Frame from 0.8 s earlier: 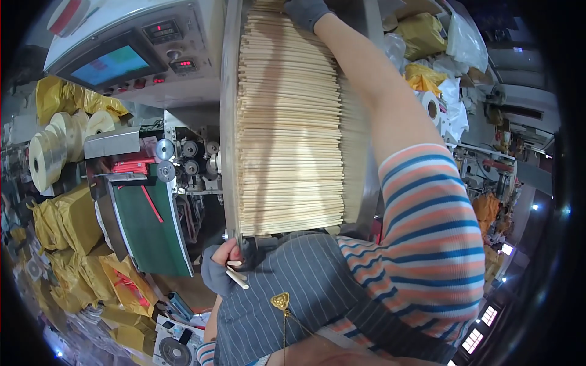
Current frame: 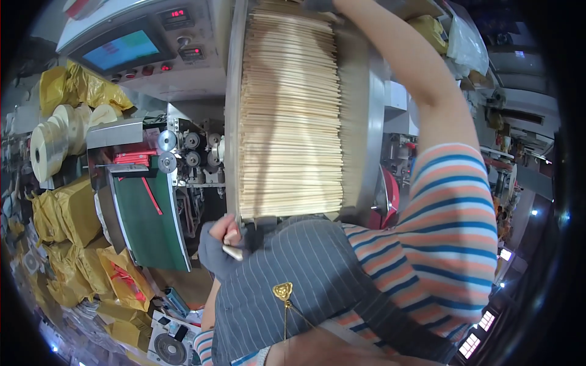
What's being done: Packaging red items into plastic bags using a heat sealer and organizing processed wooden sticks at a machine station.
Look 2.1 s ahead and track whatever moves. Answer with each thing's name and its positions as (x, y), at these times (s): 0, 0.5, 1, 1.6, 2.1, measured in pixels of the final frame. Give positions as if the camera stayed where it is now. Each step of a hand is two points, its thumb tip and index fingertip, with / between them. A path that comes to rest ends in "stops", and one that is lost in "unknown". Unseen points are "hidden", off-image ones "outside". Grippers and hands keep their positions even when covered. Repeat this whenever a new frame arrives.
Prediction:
small bunch of wooden sticks: (233, 252) (201, 282) (223, 227) (227, 248) (180, 239)
wooden stick: hidden (239, 245) (216, 214) (222, 233) (175, 219)
left hand: (233, 226)/(228, 214) (222, 253)/(217, 229) (222, 221)/(215, 210) (225, 223)/(221, 219) (199, 217)/(198, 196)
right hand: (303, 0)/(302, 2) (290, 233)/(279, 222) (299, 35)/(298, 33) (299, 24)/(296, 23) (309, 47)/(301, 42)

